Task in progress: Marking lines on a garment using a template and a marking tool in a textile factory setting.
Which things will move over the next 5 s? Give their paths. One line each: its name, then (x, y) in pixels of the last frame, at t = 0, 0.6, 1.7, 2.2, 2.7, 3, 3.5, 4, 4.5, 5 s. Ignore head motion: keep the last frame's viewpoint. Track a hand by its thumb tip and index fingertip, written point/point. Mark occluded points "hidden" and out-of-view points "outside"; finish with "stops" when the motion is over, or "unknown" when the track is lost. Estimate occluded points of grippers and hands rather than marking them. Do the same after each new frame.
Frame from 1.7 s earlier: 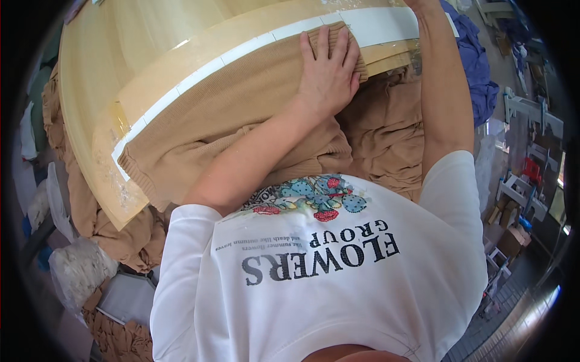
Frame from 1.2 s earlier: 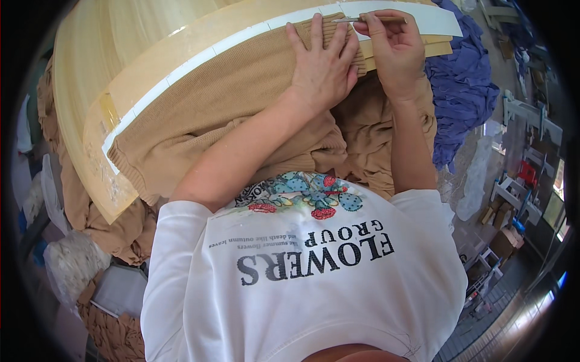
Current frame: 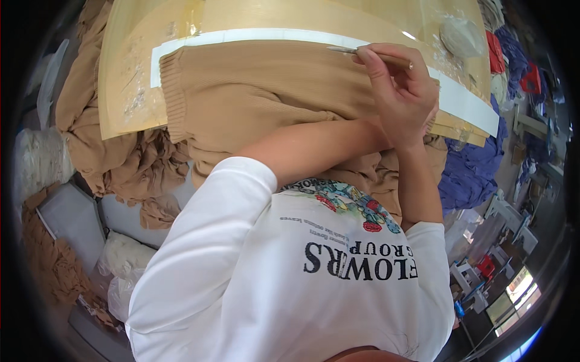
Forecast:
tan knit sweater: (272, 95) (264, 97) (263, 108) outside (318, 8) (327, 53) (325, 26) outside outside (303, 12)
thin marking brush: (367, 54) (295, 28) (278, 55) hidden (180, 48) outside outside hidden (447, 58) (444, 75)
left hand: (427, 127)/(438, 104) (423, 115)/(433, 92) (172, 142)/(162, 133) (220, 140)/(230, 114) (168, 83)/(183, 93) (241, 136)/(233, 127) unknown
right hand: (359, 54)/(369, 48) (298, 30)/(303, 18) (292, 102)/(293, 97) unknown

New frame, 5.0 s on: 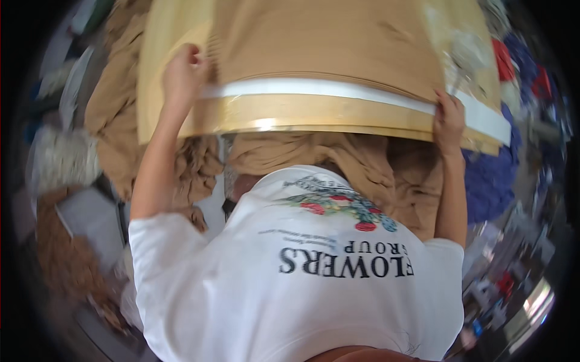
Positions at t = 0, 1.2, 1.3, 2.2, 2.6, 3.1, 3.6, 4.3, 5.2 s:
tan knit sweater: (326, 38) (432, 50) (430, 47) (413, 54) (396, 52) (347, 47) (311, 41) (314, 23) outside
thin marking brush: (452, 88) (478, 58) (475, 51) (464, 112) (461, 108) (411, 82) (345, 60) (276, 53) hidden
left hand: (208, 59)/(197, 56) (425, 123)/(434, 112) (427, 125)/(434, 112) (429, 149)/(447, 127) (429, 149)/(445, 125) (442, 147)/(451, 123) (446, 141)/(453, 128) (447, 138)/(449, 124) (51, 138)/(56, 127)
right hand: (442, 105)/(438, 92) (481, 58)/(480, 56) (473, 52)/(473, 48) (469, 113)/(472, 111) (461, 109)/(467, 107) (408, 82)/(414, 75) (339, 63)/(343, 56) (275, 58)/(275, 51) (349, 176)/(324, 149)

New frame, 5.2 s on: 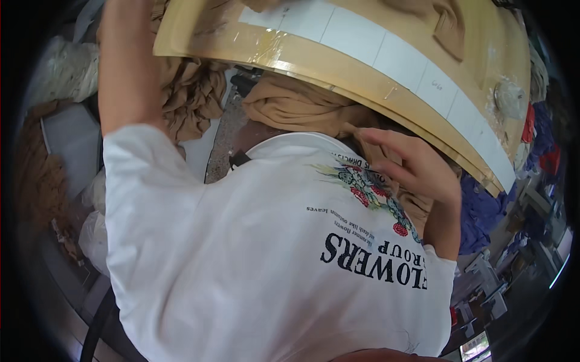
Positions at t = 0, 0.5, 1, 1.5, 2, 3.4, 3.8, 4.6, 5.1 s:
tan knit sweater: (440, 18) (156, 118) (155, 62) hidden hidden hidden hidden hidden hidden
tan knit sweater: (299, 107) (299, 107) (310, 102) (310, 118) (204, 74) (385, 99) (374, 92) (380, 93) (381, 94)
right hand: (381, 159)/(371, 122) (313, 140)/(311, 137) (315, 145)/(314, 139) (319, 110)/(314, 88) (423, 164)/(432, 139) (467, 133)/(475, 132) (474, 148)/(483, 147) (514, 113)/(520, 112) (541, 142)/(536, 137)

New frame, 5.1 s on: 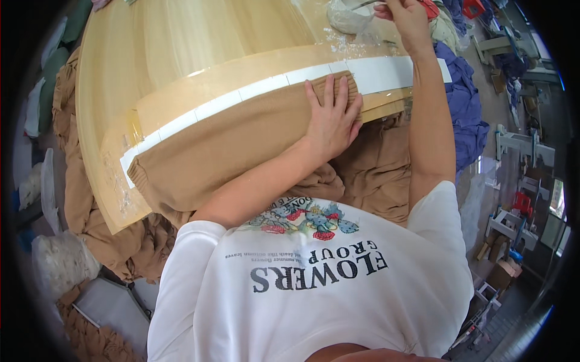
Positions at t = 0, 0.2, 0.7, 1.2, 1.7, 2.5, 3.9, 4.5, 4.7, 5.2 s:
tan knit sweater: (240, 145) (240, 147) (235, 147) (227, 150) (227, 154) (229, 150) (212, 162) (160, 66) (169, 144) (216, 156)
thin marking brush: (372, 3) (372, 22) (368, 81) (318, 88) (258, 101) (219, 116) (229, 115) hidden (78, 27) outside
left hand: (357, 125)/(359, 97) (358, 125)/(360, 98) (356, 126)/(356, 97) (357, 124)/(354, 95) (359, 121)/(358, 95) (369, 121)/(366, 96) (266, 186)/(267, 179) (207, 187)/(213, 183) (156, 172)/(165, 158) (270, 178)/(274, 173)
right hand: outside (419, 1)/(406, 4) (365, 80)/(371, 76) (316, 90)/(322, 80) (256, 105)/(259, 95) (218, 119)/(215, 107) (259, 145)/(237, 138) unknown

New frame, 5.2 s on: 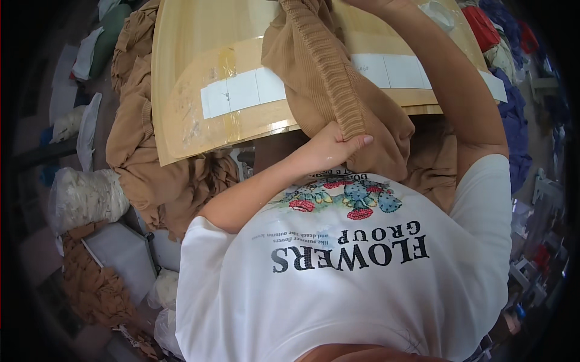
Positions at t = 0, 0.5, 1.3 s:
tan knit sweater: (335, 91) (351, 84) (395, 89)
thin marking brush: outside (471, 54) hidden
left hand: (363, 133)/(364, 133) outside (358, 92)/(364, 97)
right hand: outside (432, 41)/(452, 28) (503, 74)/(508, 64)

